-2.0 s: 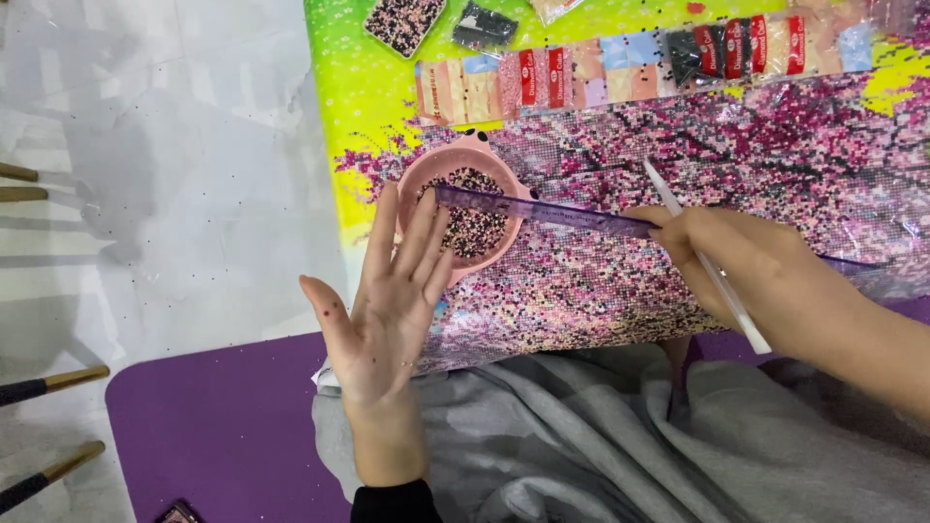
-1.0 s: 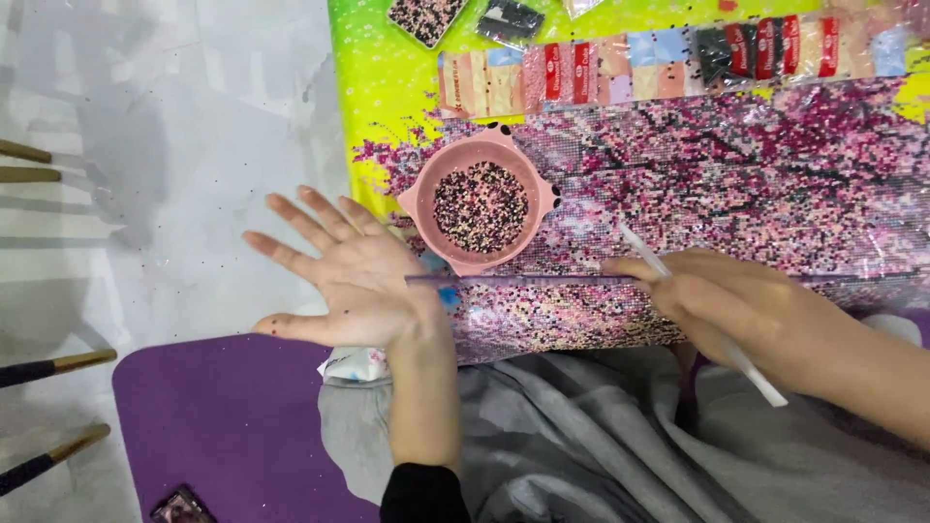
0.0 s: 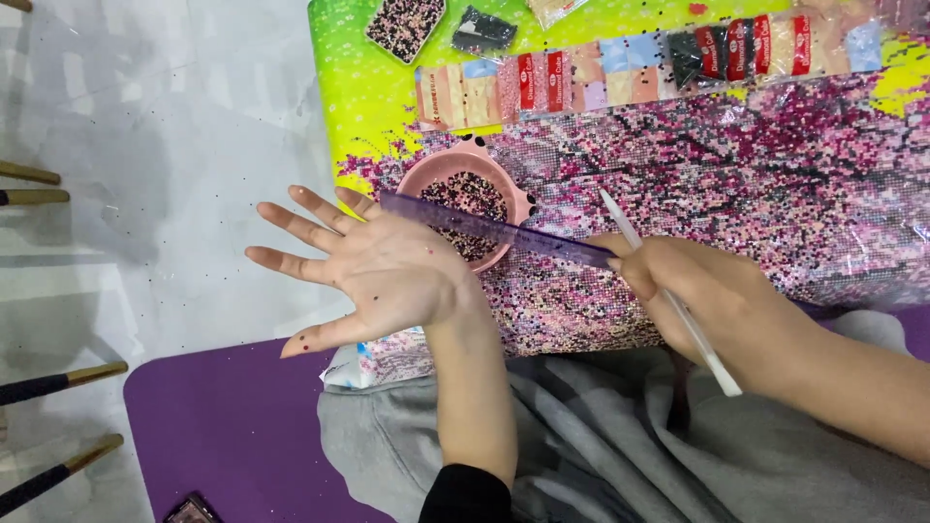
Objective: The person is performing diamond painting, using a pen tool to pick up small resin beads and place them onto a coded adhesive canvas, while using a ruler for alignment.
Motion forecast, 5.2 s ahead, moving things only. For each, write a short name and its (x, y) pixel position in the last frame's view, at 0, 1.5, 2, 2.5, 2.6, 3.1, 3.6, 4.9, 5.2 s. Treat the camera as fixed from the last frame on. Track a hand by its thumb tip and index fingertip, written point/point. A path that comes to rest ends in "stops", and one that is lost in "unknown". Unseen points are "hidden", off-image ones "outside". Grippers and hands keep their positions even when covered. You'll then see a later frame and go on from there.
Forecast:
translucent purple ruler: (593, 256) (586, 282) (598, 247) (615, 211) (600, 226) (579, 239) (598, 224) (586, 243) (592, 232)
white pen tool: (670, 293) (671, 315) (669, 274) (714, 247) (699, 260) (647, 271) (661, 254) (649, 274) (652, 265)
left hand: (296, 357)/(251, 253) (263, 346)/(246, 251) (284, 276)/(307, 207) (389, 247)/(438, 309) (412, 251)/(449, 316) (421, 241)/(457, 320) (425, 245)/(455, 327) (410, 244)/(450, 327) (417, 245)/(451, 331)
right hand: (655, 285)/(660, 305) (632, 301)/(656, 329) (629, 270)/(648, 283) (674, 238)/(664, 213) (666, 242)/(687, 273) (634, 283)/(591, 260) (643, 274)/(612, 244) (627, 282)/(605, 268) (628, 267)/(616, 263)

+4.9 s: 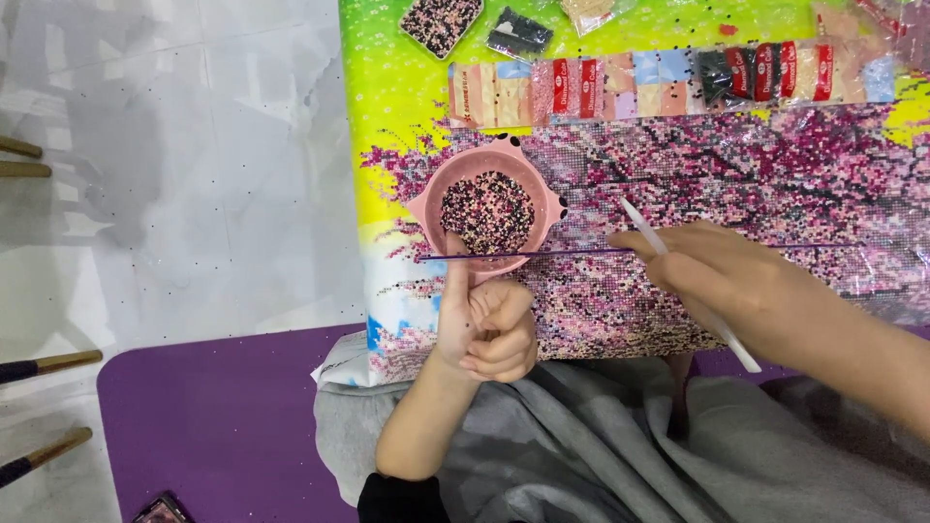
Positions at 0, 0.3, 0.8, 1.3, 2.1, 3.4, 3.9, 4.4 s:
right hand: (664, 292)/(645, 277) (666, 277)/(657, 273) (666, 281)/(643, 269) (661, 289)/(653, 282) (656, 292)/(657, 289) (660, 288)/(652, 281) (661, 250)/(680, 302) (661, 272)/(624, 252)

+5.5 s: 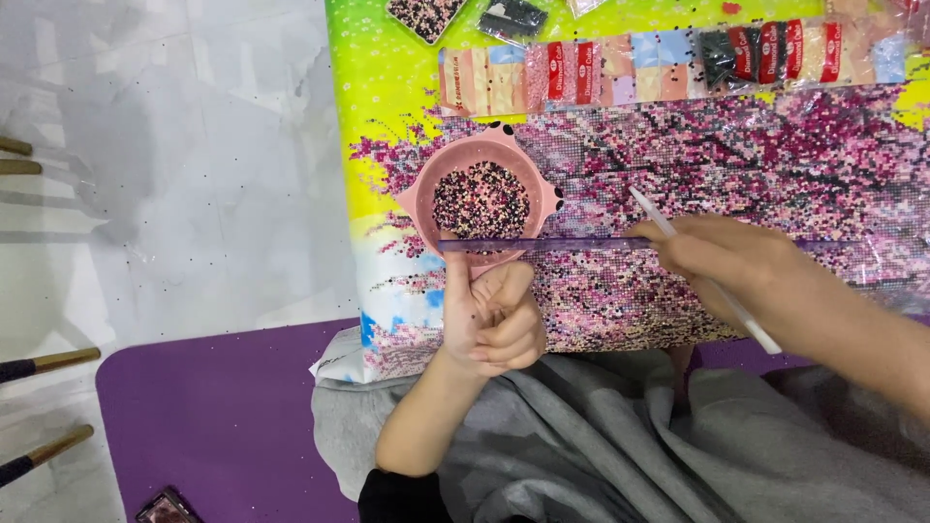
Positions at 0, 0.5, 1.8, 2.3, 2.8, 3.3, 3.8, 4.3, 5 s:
translucent purple ruler: (642, 243) (631, 248) (613, 277) (636, 267) (669, 245) (693, 167) (557, 173) (443, 151) (474, 146)
white pen tool: (703, 270) (685, 281) (712, 304) (730, 296) (768, 273) (835, 188) (687, 217) (656, 131) (643, 115)
left hand: (452, 241)/(492, 311) (450, 241)/(495, 310) (279, 330)/(291, 184) (300, 274)/(322, 106) (350, 270)/(355, 93) (533, 325)/(549, 276) (590, 371)/(577, 293) (471, 316)/(474, 285) (485, 313)/(479, 272)
right hand: (687, 278)/(642, 247) (664, 285)/(652, 278) (669, 312)/(669, 318) (688, 297)/(690, 297) (709, 277)/(729, 267) (729, 216)/(780, 178) (594, 241)/(645, 208) (651, 93)/(616, 114) (689, 48)/(598, 94)

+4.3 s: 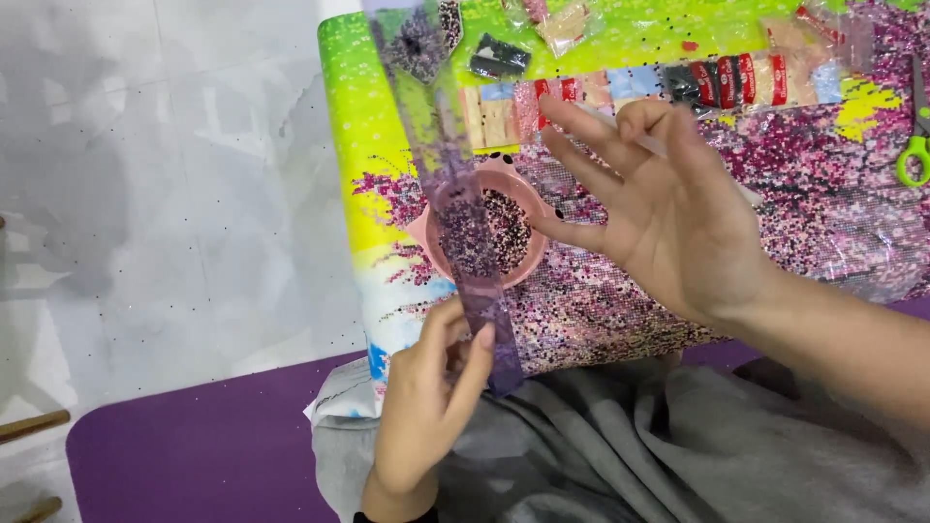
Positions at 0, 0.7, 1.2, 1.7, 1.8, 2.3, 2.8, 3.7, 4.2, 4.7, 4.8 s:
translucent purple ruler: (453, 182) (480, 175) (542, 168) (317, 190) (348, 196) (537, 177) (503, 182) (485, 187) (502, 192) (491, 194) (490, 194)
white pen tool: (671, 154) (663, 140) (637, 81) (575, 48) (568, 43) (609, 104) (589, 131) (583, 153) stops
left hand: (492, 337)/(489, 307) (502, 334)/(491, 295) (561, 375)/(548, 339) (462, 369)/(450, 338) (450, 373)/(434, 338) (526, 365)/(502, 325) (516, 354)/(494, 310) (500, 338)/(479, 297) (507, 358)/(490, 316) (500, 340)/(478, 304) (502, 346)/(478, 305)
right hand: (670, 122)/(630, 140) (709, 84)/(614, 124) (685, 13)/(559, 47) outside outside (644, 79)/(586, 63) (625, 109)/(572, 103) (614, 120)/(548, 135) (621, 125)/(566, 135) (618, 135)/(574, 139) (616, 133)/(572, 137)

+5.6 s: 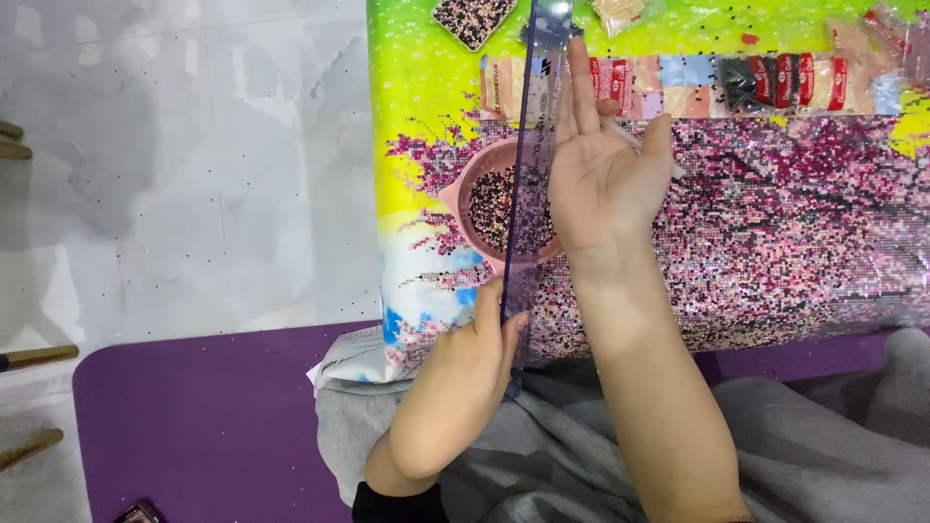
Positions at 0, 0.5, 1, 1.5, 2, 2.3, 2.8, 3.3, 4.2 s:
translucent purple ruler: (532, 171) (525, 171) (525, 169) (519, 168) (522, 175) (526, 179) (530, 185) (526, 184) (496, 184)
white pen tool: (634, 142) (630, 134) (633, 133) (630, 139) (636, 130) (651, 124) (678, 112) (677, 110) (723, 169)
left hand: (525, 327)/(503, 285) (524, 332)/(502, 289) (524, 329)/(499, 287) (521, 321)/(498, 284) (524, 329)/(506, 290) (530, 326)/(524, 291) (532, 322)/(537, 303) (526, 316)/(530, 280) (484, 329)/(491, 284)
right hand: (668, 118)/(622, 117) (669, 108)/(611, 105) (675, 105)/(613, 103) (665, 110)/(616, 108) (679, 103)/(625, 100) (701, 98)/(641, 91) (735, 89)/(660, 67) (733, 88)/(650, 63) (623, 133)/(641, 92)

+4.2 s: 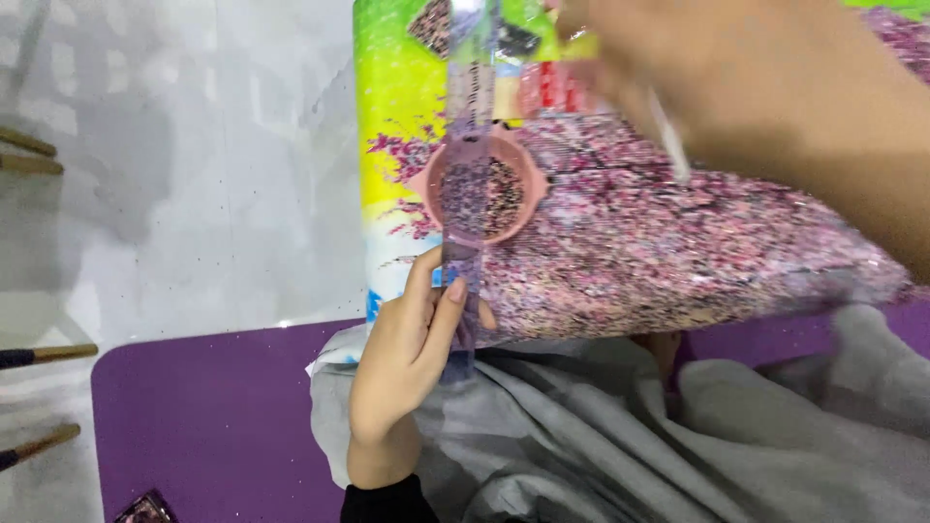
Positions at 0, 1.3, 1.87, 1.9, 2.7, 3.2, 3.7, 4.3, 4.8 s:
translucent purple ruler: (466, 157) (657, 276) (644, 272) (644, 272) (652, 280) (681, 272) (697, 221) (687, 195) (656, 189)
white pen tool: (666, 128) hidden (621, 254) (621, 253) (633, 268) (664, 240) (725, 175) (729, 153) (688, 164)
left hand: (461, 291)/(468, 252) (588, 363)/(582, 332) (593, 359)/(582, 327) (593, 359)/(583, 328) (594, 362)/(583, 335) (595, 369)/(574, 339) (445, 233)/(429, 188) (419, 189)/(364, 167) (429, 188)/(381, 153)
right hand: (572, 99)/(590, 65) (640, 275)/(654, 270) (635, 276)/(648, 270) (634, 276)/(648, 269) (650, 283)/(663, 283) (665, 277)/(684, 262) (704, 233)/(722, 212) (725, 203)/(710, 182) (703, 210)/(676, 189)

